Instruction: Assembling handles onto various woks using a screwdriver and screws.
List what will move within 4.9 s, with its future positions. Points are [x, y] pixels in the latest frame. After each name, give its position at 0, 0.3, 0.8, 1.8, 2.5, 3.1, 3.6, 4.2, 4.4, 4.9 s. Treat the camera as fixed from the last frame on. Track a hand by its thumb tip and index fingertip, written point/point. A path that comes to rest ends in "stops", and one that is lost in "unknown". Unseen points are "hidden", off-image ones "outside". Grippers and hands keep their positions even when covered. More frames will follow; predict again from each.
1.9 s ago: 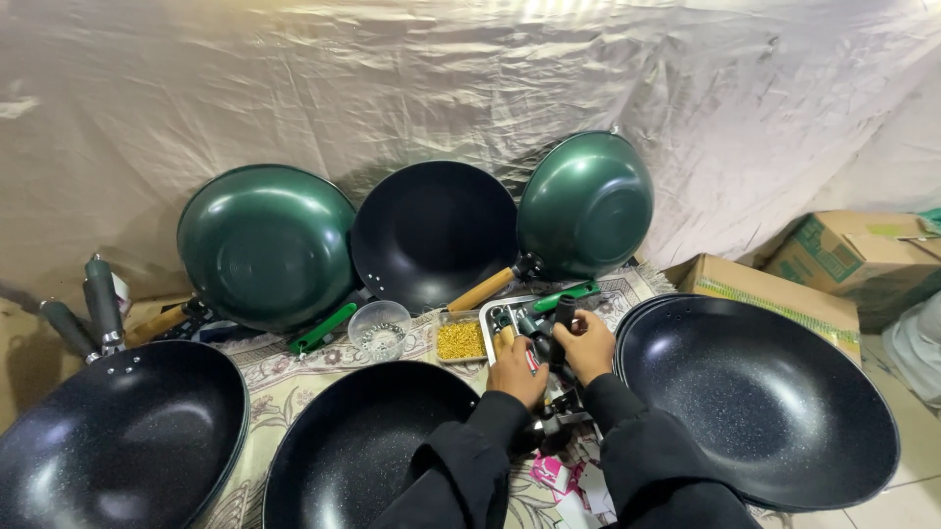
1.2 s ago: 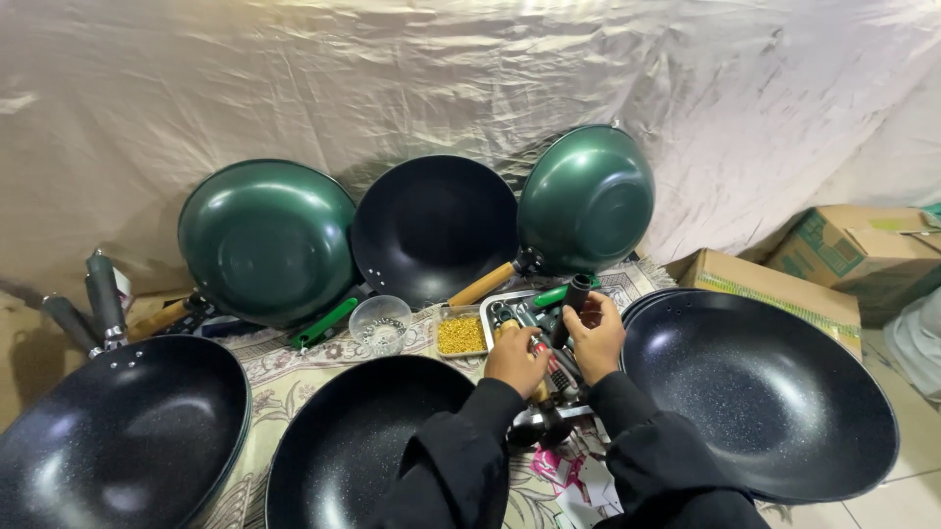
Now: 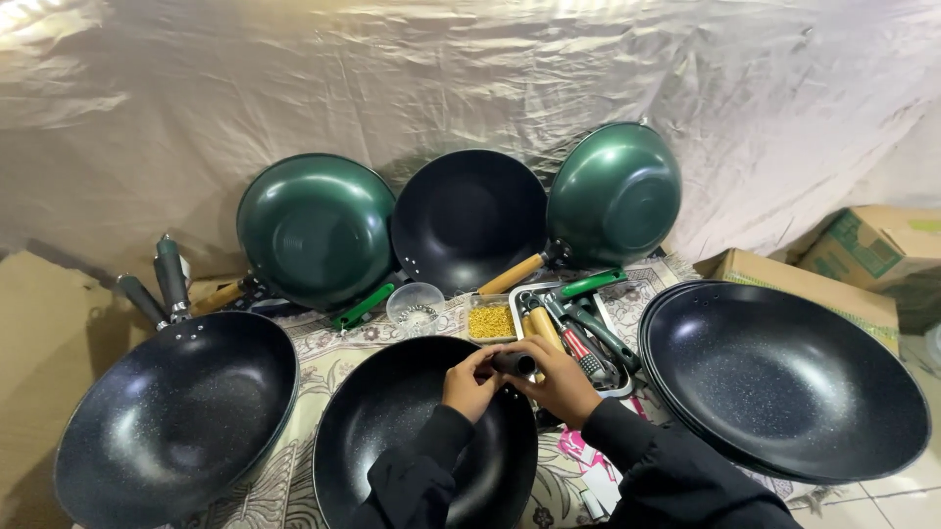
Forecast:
black handle grip: [512, 361] [513, 367] [514, 375] [532, 371] [551, 331] [576, 328] [555, 338] [550, 342] stops
black speckled wok: [426, 438] [426, 438] [426, 438] [426, 438] [426, 438] [417, 451] [415, 462] stops
left hand: [508, 377]/[502, 349] [503, 376]/[503, 348] [505, 375]/[504, 344] [522, 374]/[539, 354] [539, 383]/[531, 343] [507, 384]/[493, 373] [504, 389]/[513, 357] [512, 374]/[506, 372] stops
right hand: [504, 380]/[503, 349] [506, 383]/[499, 352] [510, 387]/[497, 358] [525, 340]/[533, 336] [538, 323]/[555, 315] [569, 322]/[609, 312] [547, 333]/[590, 310] [546, 336]/[585, 314] [541, 332]/[578, 313] [542, 332]/[577, 314]

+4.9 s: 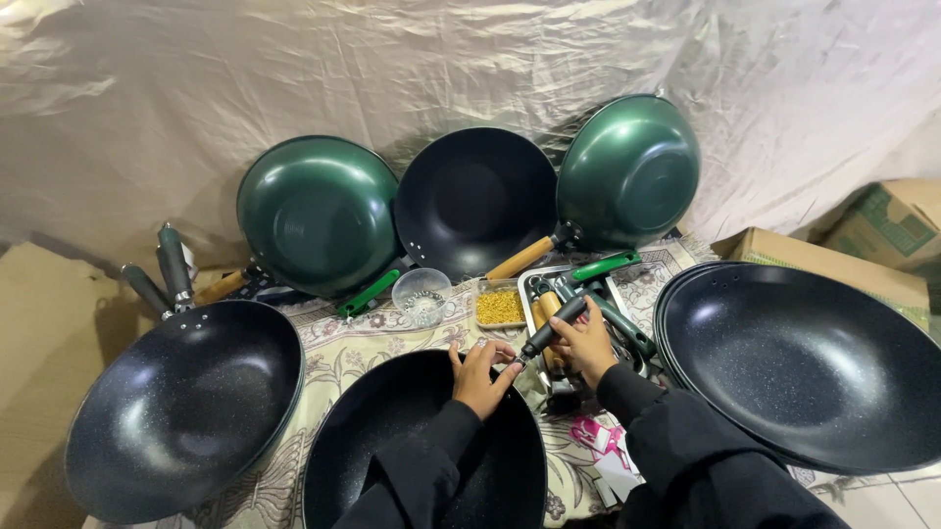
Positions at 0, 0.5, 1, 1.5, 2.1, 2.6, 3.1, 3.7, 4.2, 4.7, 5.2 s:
green end cap with long eye bolt: [563, 290] [563, 290] [563, 290] [563, 290] [563, 290] [563, 290] [563, 290] [563, 290] [573, 282] [584, 275] [595, 267]
left hand: [522, 366]/[510, 357] [522, 368]/[511, 358] [522, 366]/[511, 358] [521, 367]/[510, 358] [520, 366]/[509, 353] [520, 363]/[516, 342] [522, 363]/[511, 354] [549, 339]/[535, 323] [566, 290]/[564, 284] [578, 281]/[571, 269] [600, 274]/[600, 243]
right hand: [551, 318]/[588, 298] [551, 318]/[587, 298] [551, 318]/[588, 299] [546, 316]/[582, 290] [541, 323]/[573, 302] [535, 332]/[570, 307] [567, 338]/[567, 308] [598, 314]/[585, 308] [575, 304]/[575, 298] [566, 301]/[577, 292] [594, 275]/[595, 252]

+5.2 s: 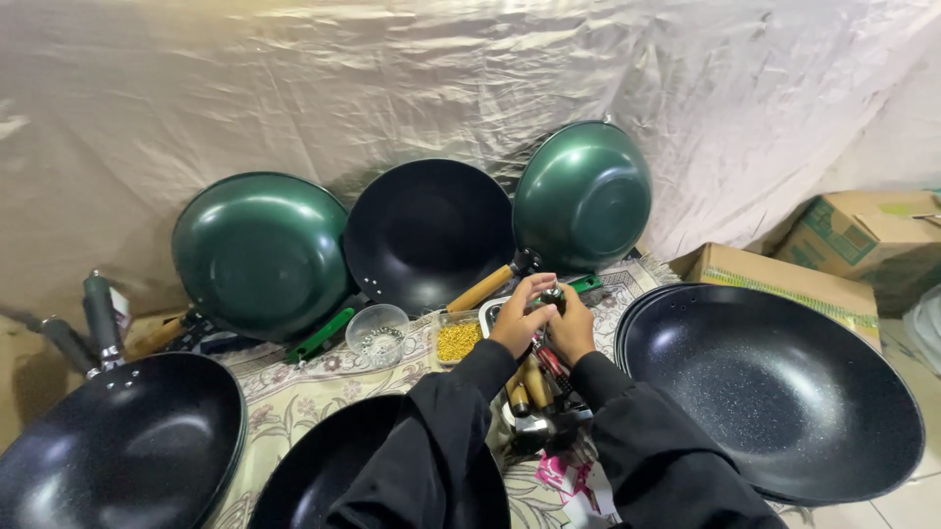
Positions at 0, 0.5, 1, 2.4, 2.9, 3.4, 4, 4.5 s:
green end cap with long eye bolt: [550, 300] [542, 303] [519, 338] [498, 368] [497, 371] [494, 370] [502, 359] [520, 346]
left hand: [555, 307]/[555, 274] [510, 344]/[502, 311] [509, 371]/[518, 400] [503, 376]/[488, 369] [507, 382]/[489, 372] [505, 384]/[488, 377] [495, 381]/[486, 357] [497, 372]/[487, 351]
right hand: [552, 306]/[552, 282] [528, 313]/[535, 293] [510, 345]/[505, 331] [513, 337]/[496, 337] [513, 341]/[507, 319] [499, 363]/[517, 320] [504, 352]/[513, 315] [522, 338]/[529, 312]

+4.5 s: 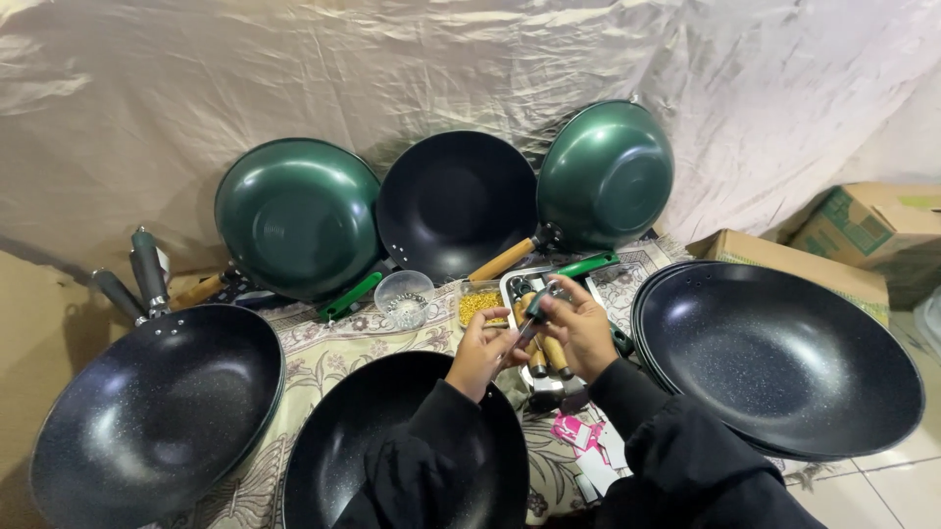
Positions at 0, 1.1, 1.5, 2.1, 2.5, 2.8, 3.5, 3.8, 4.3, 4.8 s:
green end cap with long eye bolt: [541, 304] [617, 268] [612, 270] [580, 285] [585, 283] [558, 296] [549, 304] stops
left hand: [516, 331]/[508, 312] [511, 371]/[487, 370] [506, 368]/[484, 368] [507, 369]/[486, 367] [515, 375]/[494, 372] [516, 376]/[494, 376] [509, 371]/[488, 370] stops
right hand: [542, 299]/[549, 275] [621, 252]/[646, 249] [611, 255]/[634, 251] [580, 271]/[599, 265] [585, 267]/[603, 263] [555, 281]/[567, 273] [537, 300]/[553, 283] [566, 293]/[559, 285] stops

